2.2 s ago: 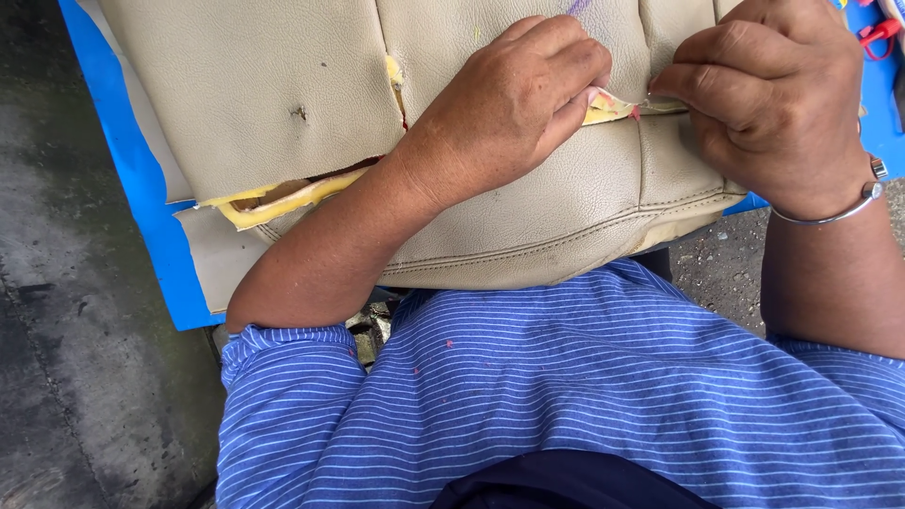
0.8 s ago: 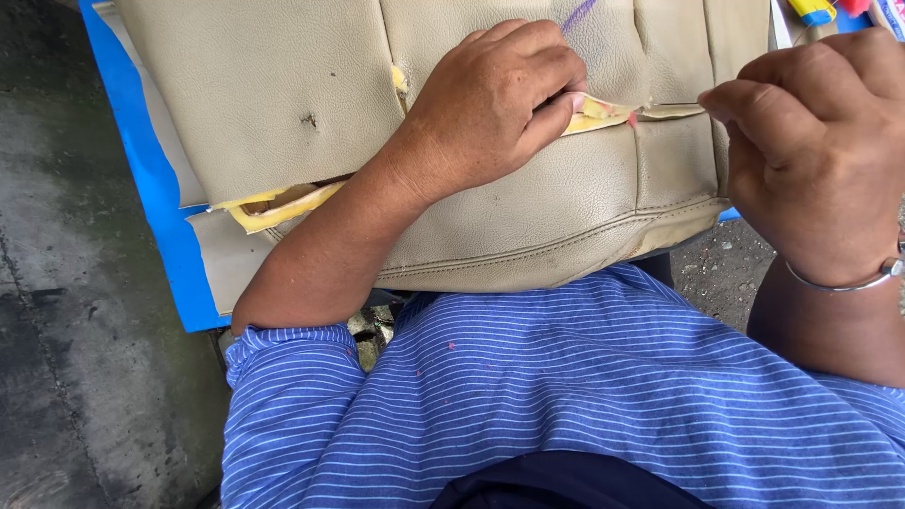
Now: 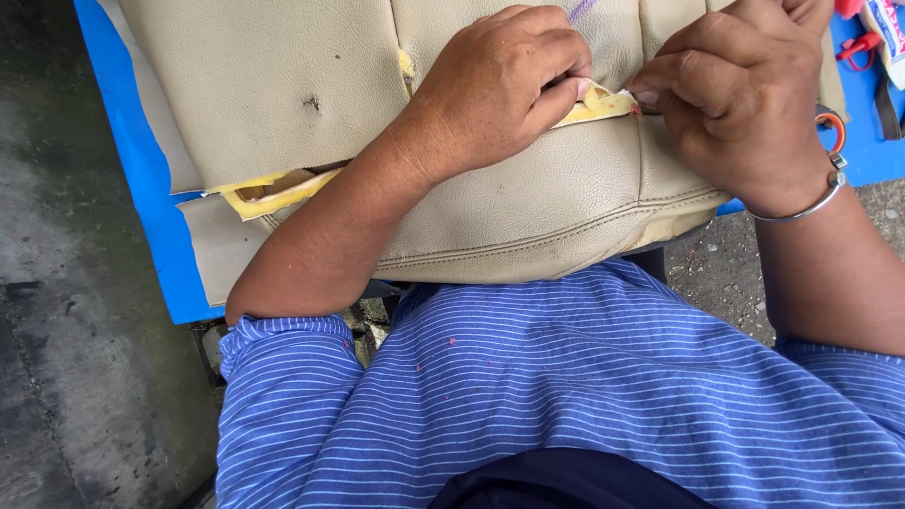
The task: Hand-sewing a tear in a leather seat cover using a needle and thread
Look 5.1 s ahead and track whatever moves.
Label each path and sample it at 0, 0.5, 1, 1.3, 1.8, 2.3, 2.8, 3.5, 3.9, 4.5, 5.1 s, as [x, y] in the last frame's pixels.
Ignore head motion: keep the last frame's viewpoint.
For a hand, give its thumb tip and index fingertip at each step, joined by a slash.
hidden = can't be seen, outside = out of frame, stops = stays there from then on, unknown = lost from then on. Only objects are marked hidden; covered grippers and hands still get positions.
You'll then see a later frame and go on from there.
beige leather seat cover: [441, 127] [441, 128] [441, 126] [438, 125] [442, 125] [439, 124] [432, 123] [440, 129] [435, 135] [431, 125] [463, 122]
sewing needle with thread: [621, 93] [601, 98] [603, 103] [589, 102] hidden hidden hidden hidden hidden hidden hidden
left hand: [585, 81]/[569, 80] [585, 84]/[572, 83] [549, 101]/[573, 91] [545, 90]/[568, 87] [523, 143]/[568, 89] [526, 150]/[560, 86] [517, 156]/[533, 76] [552, 129]/[532, 113] [543, 110]/[520, 112] [534, 110]/[515, 108] [597, 127]/[579, 52]
right hand: [649, 54]/[637, 87] [598, 78]/[609, 96] [605, 99]/[615, 95] [589, 99]/[596, 97] [643, 69]/[623, 86] [601, 77]/[597, 97] [597, 77]/[598, 99] [575, 100]/[586, 97] [652, 66]/[646, 40] [612, 73]/outside [572, 88]/[589, 85]

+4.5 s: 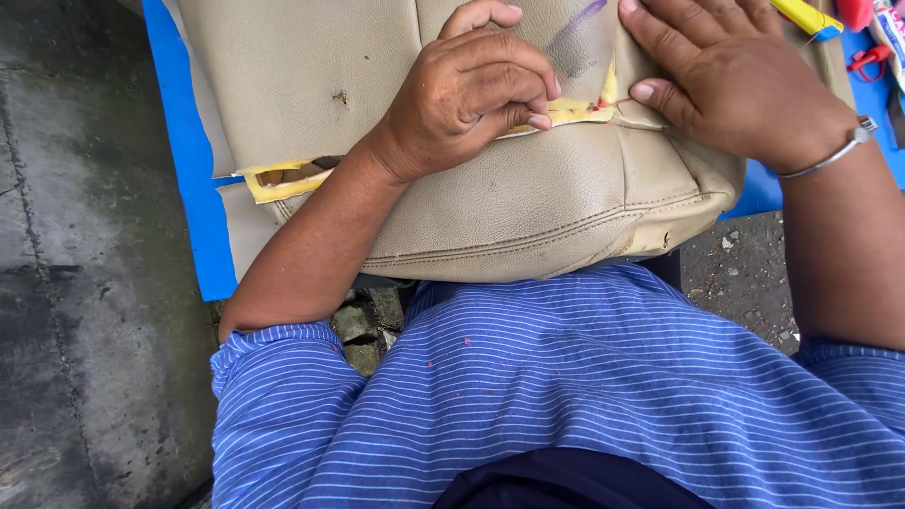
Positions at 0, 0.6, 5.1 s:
beige leather seat cover: [461, 124] [491, 123] [468, 118]
left hand: [559, 109]/[542, 107] [619, 130]/[604, 58] [556, 106]/[542, 100]
right hand: [635, 83]/[625, 11] [596, 94]/[612, 91] unknown

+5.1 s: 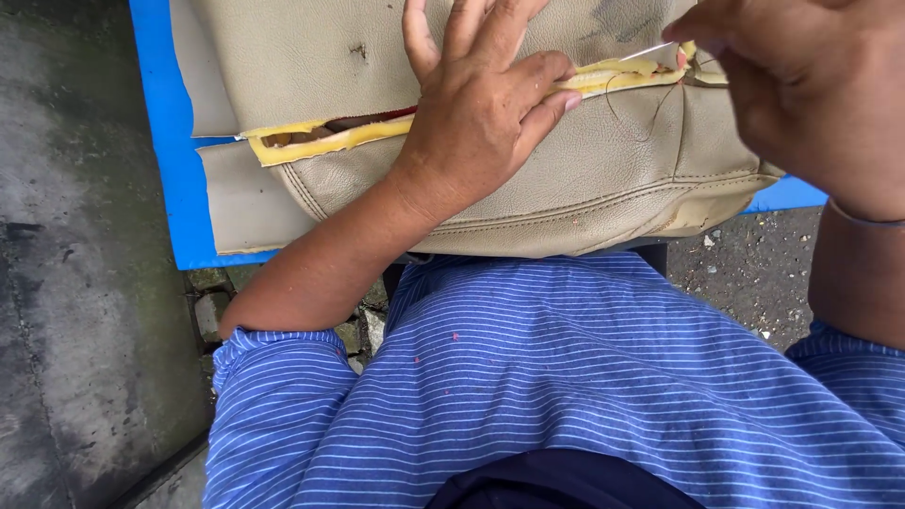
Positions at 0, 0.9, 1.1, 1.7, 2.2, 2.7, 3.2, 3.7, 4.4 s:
left hand: [578, 88]/[563, 80] [553, 75]/[553, 62] [554, 68]/[547, 69] [554, 61]/[544, 64] [551, 60]/[544, 63] [533, 87]/[526, 88] [537, 94]/[531, 99] [531, 89]/[534, 94] [535, 100]/[535, 98]

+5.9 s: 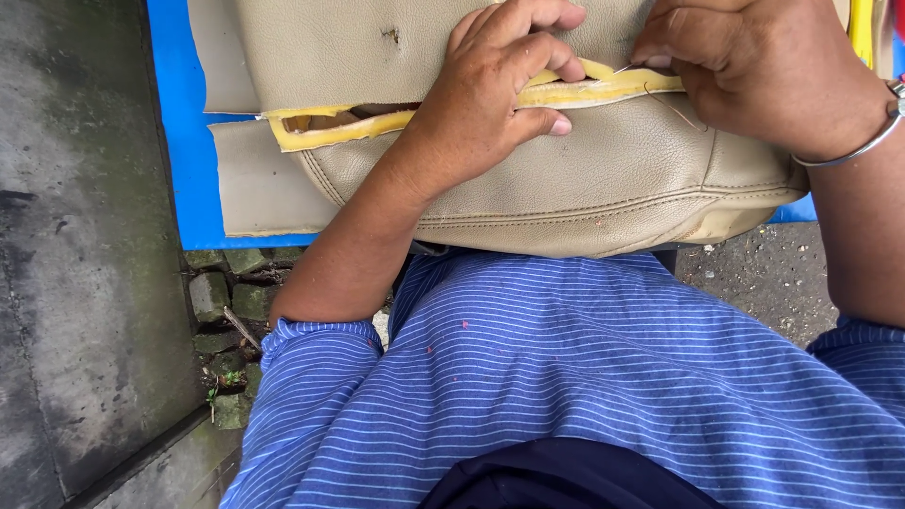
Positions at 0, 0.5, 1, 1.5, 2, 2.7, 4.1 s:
sewing needle with thread: [621, 69] [599, 74] [594, 80] [593, 78] [613, 69] [606, 72] [580, 84]
left hand: [567, 138]/[574, 80] [582, 121]/[564, 76] [580, 97]/[566, 88] [568, 89]/[564, 87] [566, 87]/[559, 93] [551, 99]/[547, 97] [551, 87]/[540, 101]
right hand: [695, 46]/[642, 60] [661, 48]/[621, 62] [661, 46]/[621, 62] [665, 45]/[626, 64] [682, 49]/[657, 16] [688, 44]/[665, 48] [651, 41]/[636, 29]

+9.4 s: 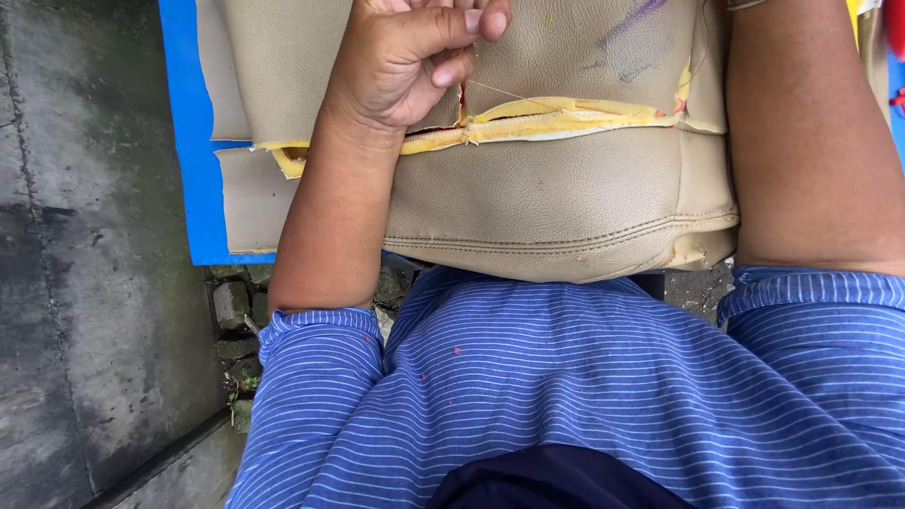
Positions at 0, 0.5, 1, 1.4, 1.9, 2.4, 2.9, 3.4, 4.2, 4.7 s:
sewing needle with thread: hidden hidden [577, 78] [562, 107] [549, 101] [534, 109] [549, 95] [533, 105] stops
left hand: [483, 16]/outside [472, 72]/[472, 18] [505, 103]/[505, 100] [492, 90]/[493, 98] [498, 90]/[493, 100] [503, 95]/[495, 99] [488, 124]/[484, 111] [496, 148]/[490, 120] [472, 125]/[471, 127] [479, 121]/[477, 127]

